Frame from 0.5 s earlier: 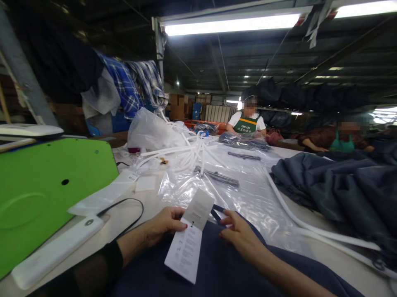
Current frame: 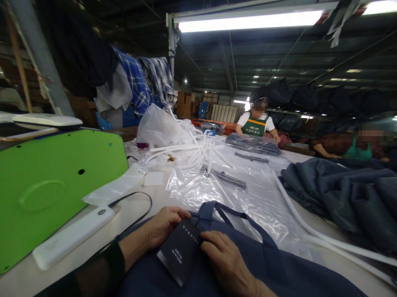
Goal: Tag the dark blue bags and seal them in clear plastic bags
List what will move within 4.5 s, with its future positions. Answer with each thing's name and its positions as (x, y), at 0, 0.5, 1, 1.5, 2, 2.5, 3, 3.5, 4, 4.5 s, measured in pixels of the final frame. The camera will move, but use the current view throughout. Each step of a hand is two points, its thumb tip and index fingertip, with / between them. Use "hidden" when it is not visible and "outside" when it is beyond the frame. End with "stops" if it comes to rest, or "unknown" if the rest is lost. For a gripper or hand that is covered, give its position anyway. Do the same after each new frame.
dark blue bag with handles: (214, 264) (214, 264) (214, 264) (214, 264) (214, 264) (214, 264) (242, 283) (240, 240) (243, 257) (237, 262)
bunch of paper hang tags: (181, 250) (179, 236) (182, 255) (189, 250) (189, 242) (178, 281) (178, 281) (196, 235) (201, 258) hidden
left hand: (184, 224)/(189, 217) (183, 225)/(193, 206) (205, 288)/(212, 268) (195, 275)/(194, 233) (192, 253)/(196, 242) (179, 259)/(179, 257) (201, 244)/(199, 227) (213, 234)/(213, 231) (210, 243)/(219, 240) (187, 277)/(198, 280)
right hand: (211, 248)/(199, 248) (214, 234)/(207, 220) (211, 238)/(205, 234) (206, 241)/(203, 236) (204, 236)/(203, 234) (192, 271)/(181, 265) (187, 284)/(180, 269) (274, 262)/(263, 230) (280, 257)/(276, 239) outside

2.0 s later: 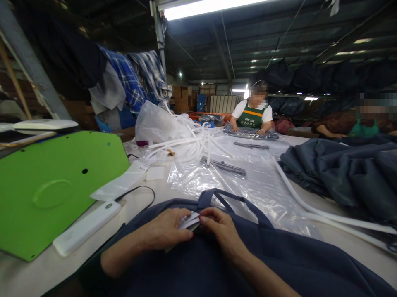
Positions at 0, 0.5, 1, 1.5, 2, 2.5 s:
dark blue bag with handles: (214, 260) (214, 260) (233, 253) (232, 221) (232, 235) (229, 240)
bunch of paper hang tags: (188, 224) (181, 257) (182, 259) (196, 218) (198, 236) hidden
left hand: (191, 233)/(196, 224) (180, 239)/(180, 238) (202, 227)/(199, 213) (211, 217)/(212, 215) (207, 223)/(215, 221) (189, 255)/(200, 257)
right hand: (201, 217)/(201, 217) (193, 249)/(183, 245) (190, 260)/(183, 249) (270, 237)/(260, 211) (274, 231)/(271, 217) (272, 265)/(270, 275)

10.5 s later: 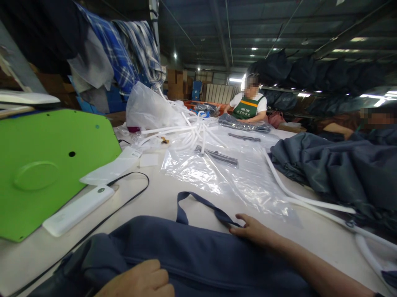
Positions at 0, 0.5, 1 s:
dark blue bag with handles: (189, 262) (182, 258) (188, 254)
right hand: (233, 227)/(237, 215) (213, 290)/(193, 281) (215, 254)/(218, 240)

